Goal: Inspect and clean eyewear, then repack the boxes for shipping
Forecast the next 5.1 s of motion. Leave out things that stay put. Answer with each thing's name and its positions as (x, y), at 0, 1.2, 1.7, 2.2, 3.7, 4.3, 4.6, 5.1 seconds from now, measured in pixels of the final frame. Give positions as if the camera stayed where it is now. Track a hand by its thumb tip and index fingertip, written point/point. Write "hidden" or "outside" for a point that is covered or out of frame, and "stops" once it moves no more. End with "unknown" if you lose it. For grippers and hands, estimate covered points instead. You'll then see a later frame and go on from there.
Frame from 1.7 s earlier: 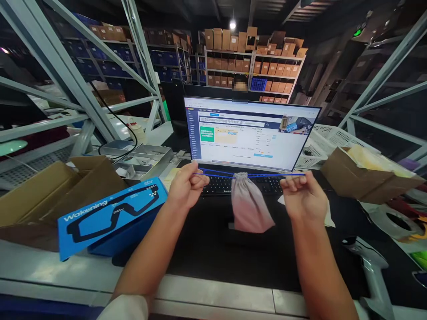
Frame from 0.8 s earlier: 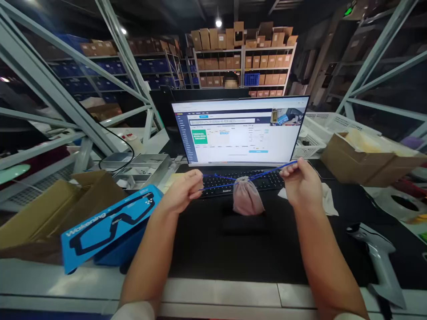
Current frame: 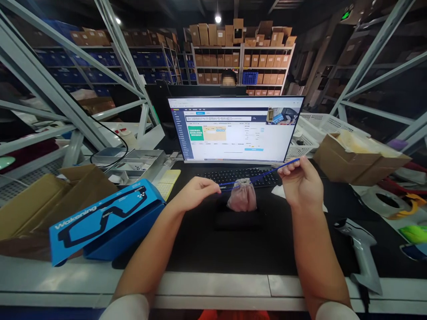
grey drawstring pouch: (242, 196) hidden hidden hidden (276, 204) (250, 209) (237, 210) (240, 214)
small crumpled white wipe: (278, 191) (278, 188) (390, 179) hidden (384, 197) stops
right hand: (302, 152)/(297, 166) (280, 194)/(285, 192) (393, 181)/(398, 183) (354, 170)/(355, 175) (296, 195)/(292, 191) (268, 201)/(264, 198) (256, 208)/(259, 217) (255, 214)/(253, 219)

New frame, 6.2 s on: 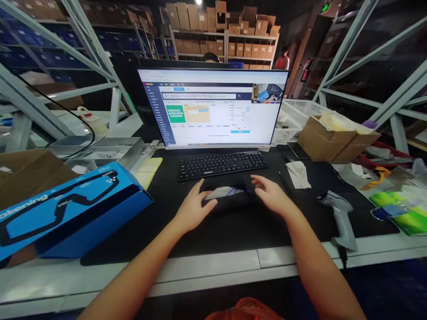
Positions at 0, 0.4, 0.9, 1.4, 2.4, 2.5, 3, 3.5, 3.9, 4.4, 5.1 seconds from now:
black glasses case: (230, 199) (229, 202) (232, 201) (234, 192) (232, 200) (233, 201) (234, 199) (238, 199) (229, 196) (227, 186) (229, 190)
left hand: (215, 201)/(212, 192) (216, 201)/(212, 193) (220, 213)/(220, 192) (231, 208)/(234, 176) (234, 190)/(238, 192) (231, 192)/(236, 195) (226, 193)/(229, 200) (232, 194)/(232, 202) (209, 181)/(212, 189) (197, 179)/(201, 181) (209, 184)/(196, 168)
right hand: (254, 192)/(247, 181) (251, 184)/(247, 182) (256, 194)/(248, 188) (251, 196)/(253, 201) (237, 201)/(235, 191) (236, 200)/(236, 194) (238, 200)/(241, 199) (241, 199)/(239, 197) (246, 190)/(247, 192) (257, 186)/(255, 188) (252, 187)/(248, 190)

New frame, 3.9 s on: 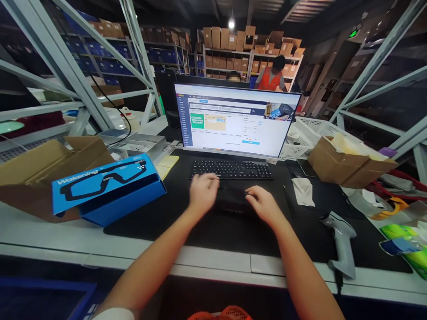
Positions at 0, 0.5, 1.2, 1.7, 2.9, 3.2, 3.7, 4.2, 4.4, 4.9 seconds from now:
black glasses case: (233, 200) (233, 188) (231, 193) (235, 192) (251, 185) (250, 187) (218, 197) (198, 202) (197, 208) hidden
blue eyewear box: (110, 189) (110, 189) (110, 189) (110, 189) (125, 185) (123, 181) (182, 182) (197, 194) (197, 196) (207, 202)
left hand: (216, 181)/(218, 188) (206, 178)/(209, 180) (216, 184)/(207, 169) (223, 189)/(218, 177) (79, 170)/(82, 169) (63, 162)/(61, 163) (142, 153)/(142, 162) (168, 158)/(163, 174) (164, 167)/(170, 170) (175, 223)/(174, 192)
right hand: (248, 195)/(248, 197) (258, 192)/(256, 193) (253, 192)/(250, 195) unknown

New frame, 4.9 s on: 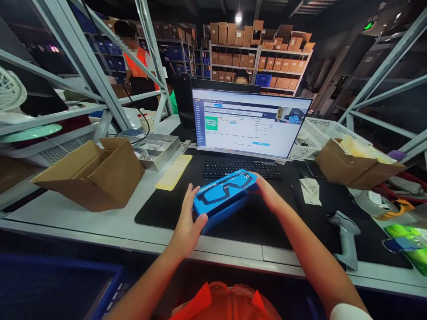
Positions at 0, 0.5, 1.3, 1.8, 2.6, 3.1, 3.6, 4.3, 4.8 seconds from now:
blue eyewear box: (225, 197) (226, 214) (215, 204) (171, 192) (165, 195) stops
white cleaning cloth: (310, 191) (310, 191) (310, 191) (318, 192) (344, 200) stops
left hand: (205, 214)/(199, 189) (216, 243)/(201, 218) (207, 219)/(194, 197) (173, 207)/(149, 196) (224, 171)/(218, 165) stops
right hand: (257, 176)/(244, 173) (258, 208)/(249, 193) (259, 192)/(260, 183) (323, 186)/(328, 189) (300, 178)/(303, 173) (300, 178)/(303, 174) (301, 177)/(304, 173) (227, 170)/(229, 166) (228, 169)/(231, 165)

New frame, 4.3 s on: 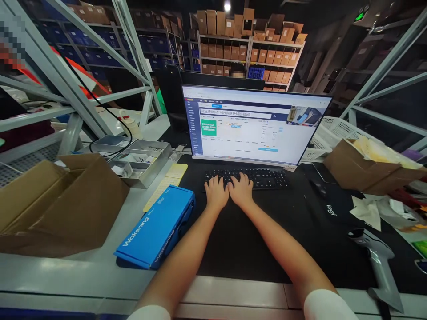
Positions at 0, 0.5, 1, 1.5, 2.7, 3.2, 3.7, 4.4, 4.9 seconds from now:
blue eyewear box: (157, 227) (157, 227) (157, 227) (157, 227) (157, 227) (156, 208) (218, 189) (226, 209) (236, 226)
grey barcode scanner: (378, 262) (378, 262) (378, 262) (378, 262) (378, 262) (391, 275) (409, 291) (307, 253) (307, 248)
black computer mouse: (319, 188) (319, 188) (319, 188) (320, 185) (328, 192) stops
left hand: (226, 185)/(222, 178) (226, 185)/(221, 178) (226, 185)/(221, 177) (227, 183)/(220, 175) (224, 208)/(221, 187) (146, 208)/(154, 193) (201, 191)/(213, 189) (214, 205)/(227, 206) (227, 214)/(242, 221)
right hand: (231, 183)/(232, 177) (232, 182)/(235, 176) (259, 179)/(260, 175) (313, 184)/(316, 179) (319, 182)/(326, 176) unknown

